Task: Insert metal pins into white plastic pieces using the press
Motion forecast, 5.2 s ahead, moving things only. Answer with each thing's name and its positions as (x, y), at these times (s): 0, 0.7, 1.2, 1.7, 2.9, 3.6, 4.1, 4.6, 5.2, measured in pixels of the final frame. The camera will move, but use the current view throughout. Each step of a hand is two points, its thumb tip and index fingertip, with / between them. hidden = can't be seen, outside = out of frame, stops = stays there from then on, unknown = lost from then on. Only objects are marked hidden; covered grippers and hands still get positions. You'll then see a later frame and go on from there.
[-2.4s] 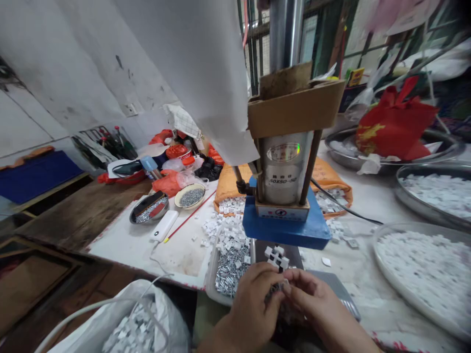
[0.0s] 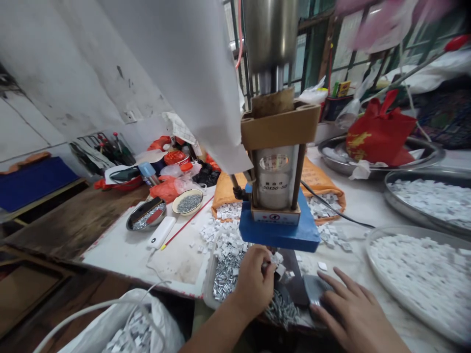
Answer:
bunch of white plastic pieces: (280, 268) (276, 287) (167, 346) hidden hidden hidden hidden hidden hidden
small white plastic square: hidden hidden hidden hidden hidden hidden hidden (290, 274) (276, 276)
left hand: (269, 264)/(272, 263) (272, 284)/(264, 276) (174, 328)/(175, 322) (219, 285)/(224, 285) (264, 281)/(272, 285) (270, 287)/(276, 287) (266, 284)/(265, 286) (279, 280)/(290, 284) (269, 282)/(274, 288)
right hand: (312, 305)/(316, 303) (280, 294)/(276, 294) unknown

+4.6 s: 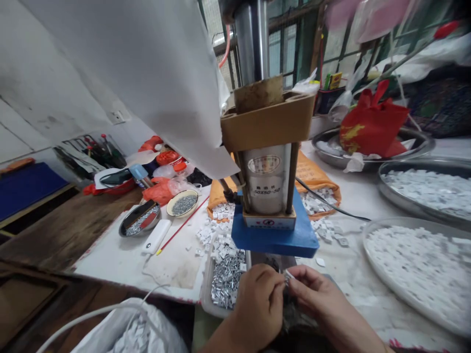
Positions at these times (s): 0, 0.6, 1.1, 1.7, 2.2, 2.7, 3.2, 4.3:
small white plastic square: (288, 276) (274, 278) (276, 277) (254, 268) (270, 259) (274, 264) (275, 267) hidden
left hand: (277, 283)/(288, 287) (267, 285)/(272, 291) (272, 296)/(285, 290) (250, 272)/(257, 270) (264, 259)/(270, 261) (266, 266)/(276, 267) (266, 266)/(270, 267) (235, 279)/(236, 281)
right hand: (287, 278)/(285, 278) (275, 283)/(274, 278) (270, 283)/(271, 287) (294, 251)/(288, 255) (272, 263)/(266, 257) (303, 286)/(298, 281) (303, 285)/(301, 282) (269, 264)/(263, 259)

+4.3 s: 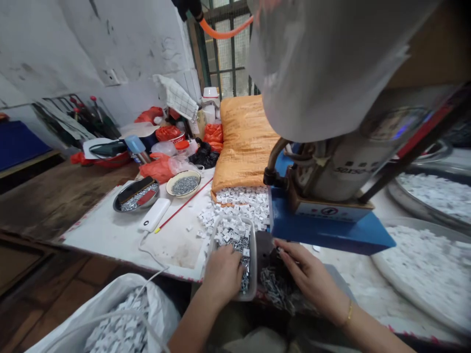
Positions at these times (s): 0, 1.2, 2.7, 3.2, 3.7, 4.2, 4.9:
small white plastic square: hidden hidden hidden (282, 264) (288, 273) (285, 261) (281, 247)
left hand: (241, 264)/(242, 266) (279, 271)/(285, 270) (244, 261)/(248, 266) (272, 269)/(279, 275) (286, 281)/(293, 268) (288, 280)/(305, 277) (279, 245)/(283, 248)
right hand: (282, 253)/(274, 247) (291, 274)/(288, 273) (292, 266)/(291, 269) (282, 268)/(272, 261) (290, 268)/(278, 268) (289, 272)/(283, 273) (283, 252)/(276, 247)

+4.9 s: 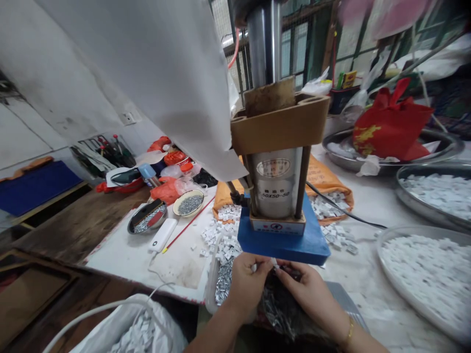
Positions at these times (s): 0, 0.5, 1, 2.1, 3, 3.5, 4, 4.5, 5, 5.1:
left hand: (271, 261)/(275, 264) (274, 265)/(280, 269) (271, 271)/(276, 273) (232, 267)/(237, 269) (235, 276)/(235, 281) (270, 312)/(275, 315) (254, 296)/(262, 296) (242, 289)/(245, 279) (237, 274)/(243, 277) (235, 271)/(241, 273)
right hand: (277, 269)/(272, 263) (276, 268)/(271, 266) (333, 334)/(321, 314) (274, 265)/(272, 271) (282, 313)/(276, 312) (282, 320)/(275, 314) unknown

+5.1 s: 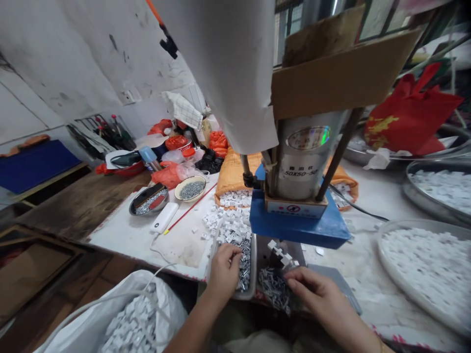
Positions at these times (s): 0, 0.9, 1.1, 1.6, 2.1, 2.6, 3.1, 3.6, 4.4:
left hand: (237, 253)/(243, 255) (278, 287)/(284, 289) (277, 282)/(279, 283) (278, 277)/(278, 280) (281, 278)/(282, 283) (246, 256)/(251, 258) (236, 238)/(240, 241) (238, 244)/(242, 249) (272, 273)/(279, 278)
right hand: (286, 277)/(285, 283) (290, 274)/(291, 272) (288, 274)/(288, 269) (286, 286)/(280, 277) (283, 283)/(282, 276) (283, 276)/(283, 274) (281, 278)/(283, 285) (278, 279)/(282, 289) (278, 273)/(274, 268)

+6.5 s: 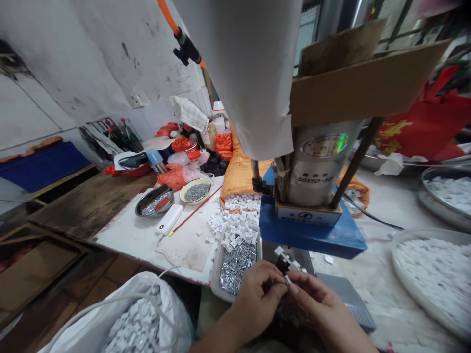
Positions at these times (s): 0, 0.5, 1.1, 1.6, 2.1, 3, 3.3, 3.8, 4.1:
left hand: (281, 286)/(287, 288) (282, 288)/(288, 290) (282, 288)/(288, 290) (283, 288)/(288, 290) (282, 290)/(288, 291) (283, 290)/(289, 292) (281, 284)/(288, 289) (291, 293)/(287, 291) (287, 296)/(291, 282)

